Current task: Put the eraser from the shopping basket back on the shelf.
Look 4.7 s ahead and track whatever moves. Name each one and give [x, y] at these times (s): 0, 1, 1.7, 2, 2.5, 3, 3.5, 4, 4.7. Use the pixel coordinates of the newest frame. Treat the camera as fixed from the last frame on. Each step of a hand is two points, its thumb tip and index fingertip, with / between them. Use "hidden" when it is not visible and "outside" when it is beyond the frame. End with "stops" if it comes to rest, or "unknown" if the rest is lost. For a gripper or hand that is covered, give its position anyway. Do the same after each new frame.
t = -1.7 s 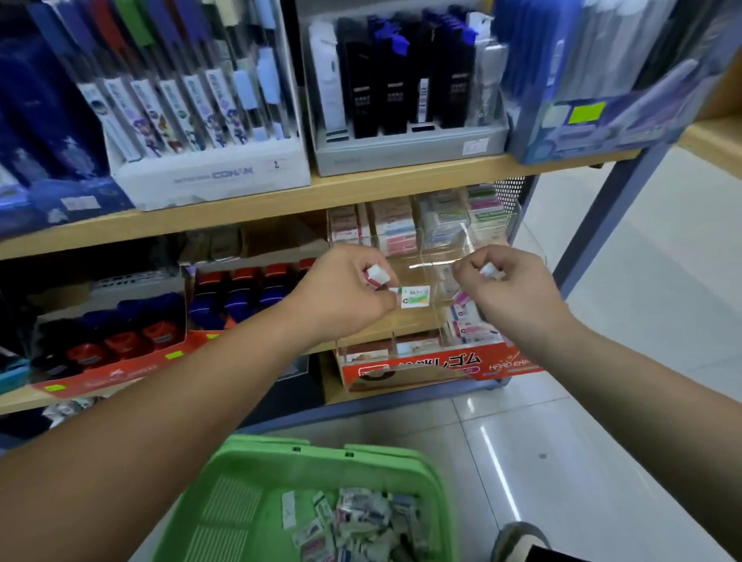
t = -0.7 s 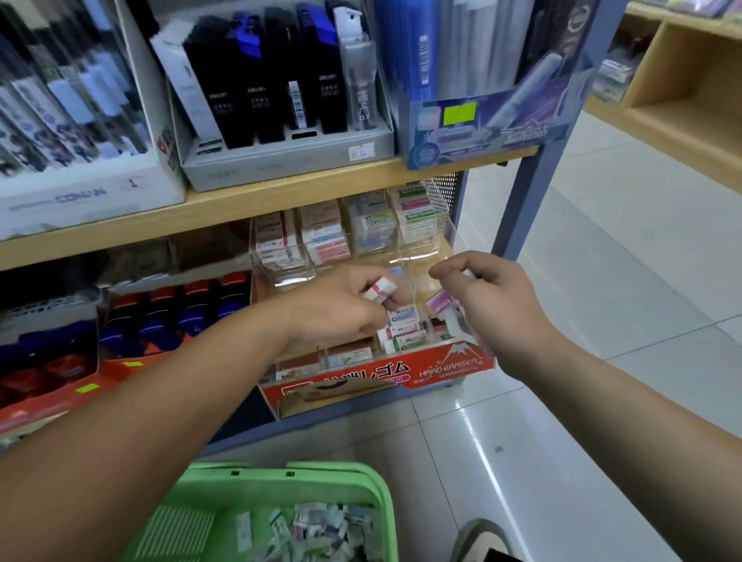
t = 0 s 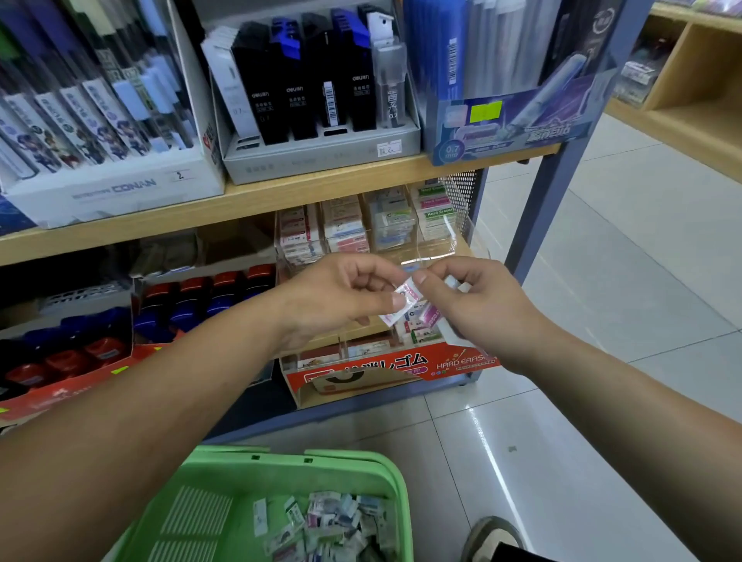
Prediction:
white eraser with red print: [402, 301] [423, 309] hidden hidden hidden hidden hidden hidden hidden
pink-sleeved eraser: [430, 314] [464, 286] [440, 283] [474, 301] [467, 317] stops
white eraser with green label: hidden hidden [515, 322] [517, 313] [519, 295] [456, 290] [407, 271] hidden hidden
plain white eraser: hidden hidden hidden hidden [531, 321] [500, 318] [482, 300] [463, 300] [447, 296]
white eraser with blue label: [454, 283] hidden [535, 310] [541, 312] [550, 316] [534, 284] [521, 273] [507, 281] [503, 283]
left hand: [400, 302]/[410, 282] [401, 306]/[422, 305] [447, 270]/[450, 252] [472, 302]/[471, 290] [486, 273]/[495, 279] [448, 287]/[447, 271] [410, 271]/[423, 243] [423, 305]/[425, 307] [444, 310]/[451, 277]
right hand: [415, 270]/[410, 291] [481, 276]/[473, 272] [481, 292]/[472, 284] [494, 288]/[492, 287] [514, 308]/[499, 279] [488, 317]/[485, 266] [464, 299]/[472, 267] [458, 290]/[463, 278] [455, 288]/[463, 285]

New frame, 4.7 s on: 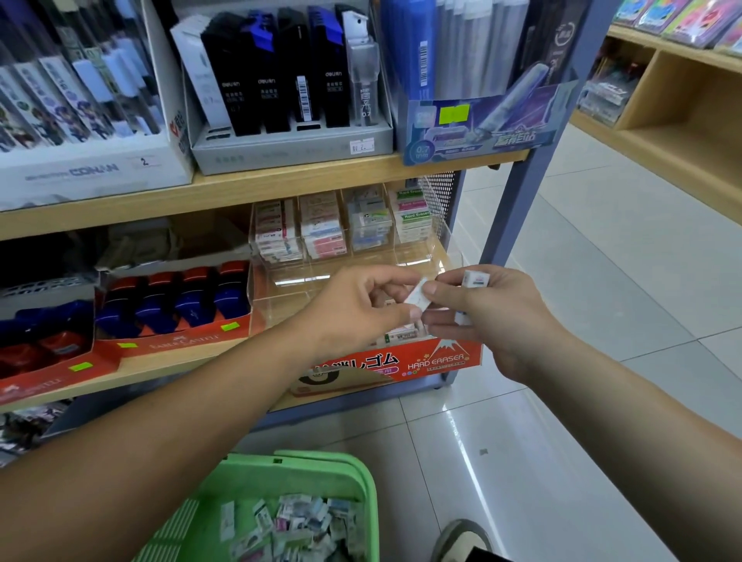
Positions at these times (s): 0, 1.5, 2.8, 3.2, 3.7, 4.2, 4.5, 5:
plain white eraser: [419, 297] [344, 338] [335, 341] stops
white eraser with blue label: [473, 285] [371, 292] [337, 290] [416, 278] [400, 306] [395, 307] [395, 307] hidden
left hand: [415, 310]/[423, 278] [339, 307]/[363, 301] [335, 300]/[337, 274] [405, 286]/[408, 275] [391, 328]/[388, 323] [388, 322]/[398, 320] [378, 313]/[384, 300] outside
right hand: [426, 288]/[435, 286] [389, 289]/[371, 282] [390, 253]/[395, 244] [470, 269]/[475, 270] [435, 272]/[437, 265] [426, 279]/[424, 274] [403, 312]/[410, 299] outside/[251, 546]

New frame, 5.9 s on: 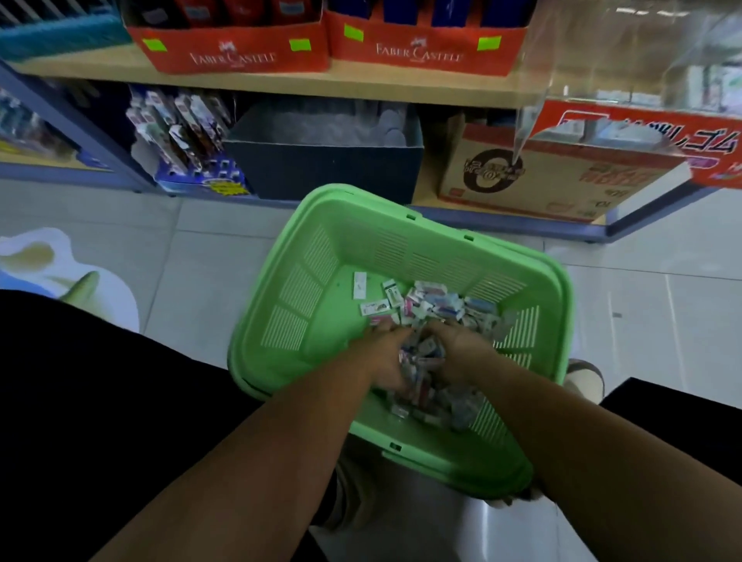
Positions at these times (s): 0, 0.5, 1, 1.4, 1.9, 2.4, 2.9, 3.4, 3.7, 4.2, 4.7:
white eraser with blue label: hidden hidden hidden hidden [480, 270] [537, 101] [550, 25] [530, 50] [652, 27] outside outside
blue-sleeved soft eraser: hidden hidden hidden [413, 354] [415, 303] [498, 184] [482, 153] [469, 142] [556, 127] outside outside
grey translucent wrapped eraser: hidden hidden hidden [405, 321] [398, 250] [437, 113] [455, 72] [445, 71] [553, 41] outside outside
white eraser with green label: hidden hidden hidden hidden [378, 313] [440, 228] [483, 184] [452, 179] [520, 167] [715, 80] [698, 94]
white eraser with printed sleeve: hidden hidden hidden hidden [531, 296] [580, 177] [528, 162] [595, 136] [683, 86] hidden hidden
white eraser with pale blue sleeve: hidden [452, 315] [457, 306] [461, 299] [516, 238] [629, 90] [527, 114] [593, 77] [717, 4] outside outside
blue-sleeved soft eraser: hidden hidden hidden hidden hidden hidden [547, 104] [624, 69] outside outside outside
white wrapped eraser: hidden hidden hidden hidden hidden hidden [581, 181] [653, 153] outside hidden hidden
left hand: [412, 396]/[412, 327] [421, 380]/[405, 316] [431, 376]/[425, 341] [412, 333]/[401, 338] [435, 269]/[407, 276] [510, 109]/[492, 147] [530, 48]/[518, 82] [499, 62]/[488, 91] [622, 41]/[602, 94] outside outside
right hand: [427, 370]/[423, 333] [457, 336]/[445, 309] [447, 325]/[461, 315] [443, 313]/[457, 297] [501, 287]/[497, 263] [553, 146]/[527, 132] [496, 121]/[478, 124] [573, 106]/[556, 77] [669, 32]/[670, 5] outside outside

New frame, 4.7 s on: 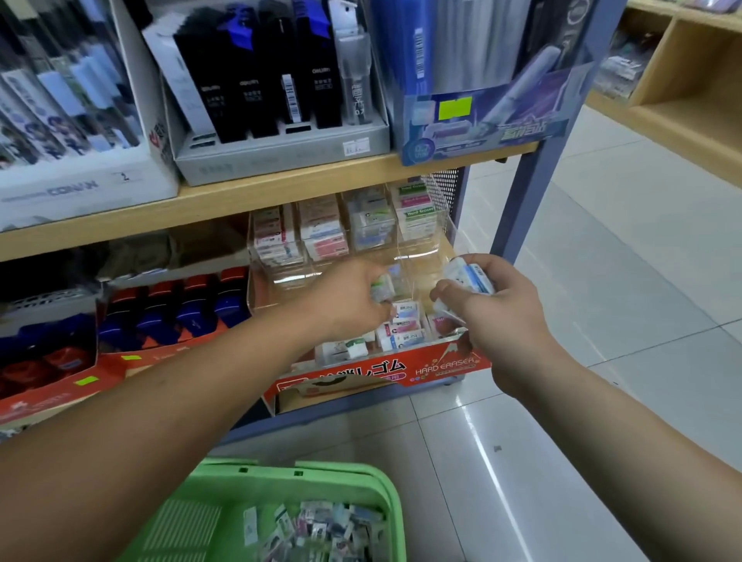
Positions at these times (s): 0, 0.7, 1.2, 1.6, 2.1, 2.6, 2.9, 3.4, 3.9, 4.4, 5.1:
blue-sleeved soft eraser: [359, 328] [373, 314] [364, 304] [366, 327] [436, 292] [444, 300] [448, 303] [441, 302] stops
grey translucent wrapped eraser: [383, 287] [339, 271] [316, 272] [338, 276] [395, 261] [438, 281] [445, 292] [442, 279] [435, 286] [431, 298] [354, 255]
white eraser with green label: [355, 346] [355, 326] [356, 332] [365, 332] [376, 332] hidden hidden hidden [376, 334] [371, 349] [297, 309]
white eraser with printed sleeve: hidden [411, 334] [403, 337] [401, 335] hidden hidden hidden hidden hidden [469, 323] hidden
white eraser with pale blue sleeve: [460, 276] [414, 294] [396, 293] [399, 289] [494, 262] [532, 264] [530, 267] [535, 268] [520, 268] [472, 279] [453, 252]
blue-sleeved soft eraser: [479, 278] [435, 296] [419, 296] [418, 294] [521, 270] [557, 274] [555, 279] [558, 280] [544, 278] [494, 285] [475, 261]
white wrapped eraser: hidden [447, 351] [429, 352] [428, 348] [481, 340] [533, 332] [535, 334] [537, 339] [526, 338] [500, 345] hidden
left hand: [394, 310]/[386, 309] [379, 280]/[383, 277] [356, 252]/[354, 273] [377, 275]/[373, 286] [429, 279]/[438, 271] [439, 297]/[439, 290] [419, 295]/[434, 293] [422, 294]/[429, 275] [446, 299]/[435, 289] [457, 326]/[457, 306] [357, 269]/[351, 244]
right hand: [443, 272]/[456, 259] [390, 299]/[395, 282] [368, 315]/[381, 285] [366, 317]/[378, 286] [463, 276]/[486, 253] [501, 271]/[529, 253] [501, 277]/[525, 258] [503, 275]/[529, 257] [491, 275]/[514, 258] [442, 287]/[456, 273] [425, 259]/[445, 243]

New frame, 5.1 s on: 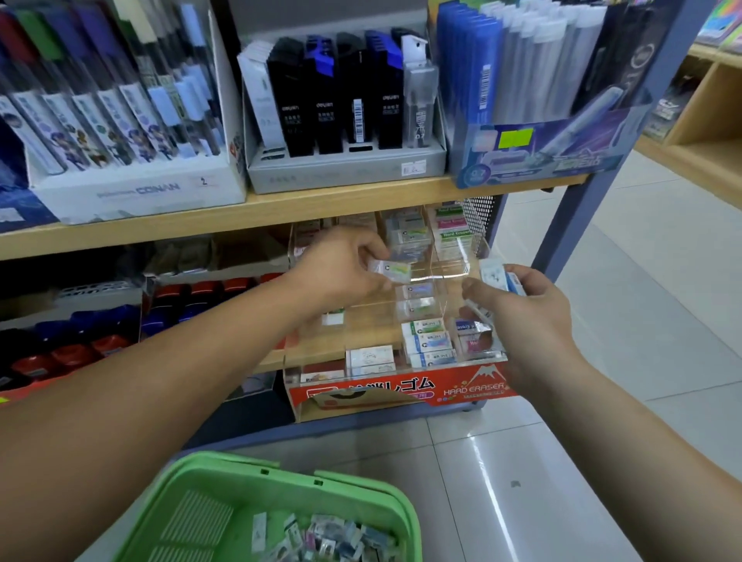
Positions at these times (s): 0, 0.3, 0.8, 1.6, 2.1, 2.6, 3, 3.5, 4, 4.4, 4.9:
grey translucent wrapped eraser: [392, 270] [420, 282] [422, 290] [413, 284] stops
white eraser with green label: [333, 317] [360, 316] [355, 305] [361, 305] [346, 302] [389, 297] [408, 286] [430, 296] [430, 320] stops
white eraser with printed sleeve: hidden hidden hidden hidden hidden [428, 323] [435, 315] [479, 316] [483, 318] [483, 319] [455, 327]
white eraser with pale blue sleeve: [493, 275] [488, 277] [487, 277] [486, 279] [483, 278] [438, 282] [441, 272] [490, 276] [494, 277] [491, 277] [461, 290]
blue-sleeved soft eraser: [515, 285] [510, 287] [509, 288] [508, 289] [504, 287] [460, 290] [464, 283] [514, 285] [518, 288] [517, 288] [530, 289]
white wrapped eraser: hidden hidden hidden hidden hidden [459, 344] [457, 336] hidden hidden hidden [484, 344]
left hand: [394, 284]/[390, 259] [414, 291]/[415, 274] [412, 293]/[420, 282] [401, 273]/[415, 269] [410, 271]/[422, 263] [398, 223]/[419, 225] [413, 248]/[417, 260] [434, 320]/[426, 281] [424, 315]/[434, 308] [417, 310]/[431, 313] [445, 302]/[449, 306]
right hand: [464, 279]/[485, 265] [462, 279]/[486, 266] [463, 278]/[485, 266] [464, 277]/[485, 264] [460, 277]/[481, 265] [410, 291]/[424, 274] [414, 281]/[428, 261] [467, 275]/[488, 260] [469, 278]/[491, 264] [468, 279]/[488, 265] [454, 292]/[446, 286]

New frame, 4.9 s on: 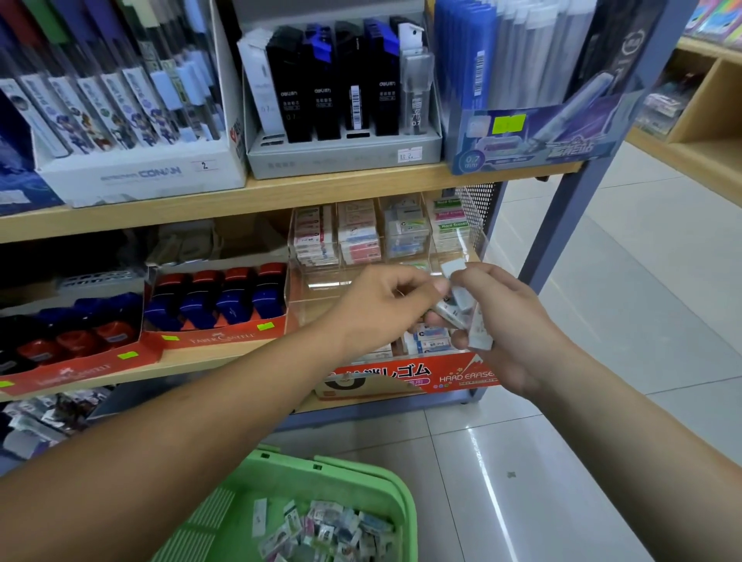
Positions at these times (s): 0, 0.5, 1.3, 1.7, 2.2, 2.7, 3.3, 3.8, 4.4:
white eraser with printed sleeve: [450, 313] [441, 295] [312, 340] [320, 350] [314, 349] [314, 349] hidden hidden hidden
white eraser with pale blue sleeve: [457, 278] [507, 275] [330, 302] [338, 303] [313, 317] [321, 312] [369, 325] [376, 326] hidden
blue-sleeved soft eraser: [524, 277] [537, 278] [373, 289] [381, 289] [357, 296] [401, 300] [429, 297] [441, 299] [486, 282]
white wrapped eraser: [479, 330] [524, 340] [439, 340] [399, 340] [391, 338] [427, 327] [463, 330] [487, 338] [553, 354]
left hand: [440, 289]/[445, 293] [434, 294]/[435, 283] [310, 336]/[306, 336] [307, 337]/[309, 348] [320, 297]/[329, 295] [323, 313]/[328, 296] [360, 310]/[367, 318] [369, 329]/[353, 329] [489, 283]/[473, 282]
right hand: [450, 279]/[442, 274] [506, 266]/[509, 266] [342, 299]/[350, 289] [350, 300]/[359, 293] [338, 309]/[334, 303] [388, 286]/[386, 292] [416, 293]/[408, 281] [448, 294]/[437, 288] [502, 281]/[504, 289]

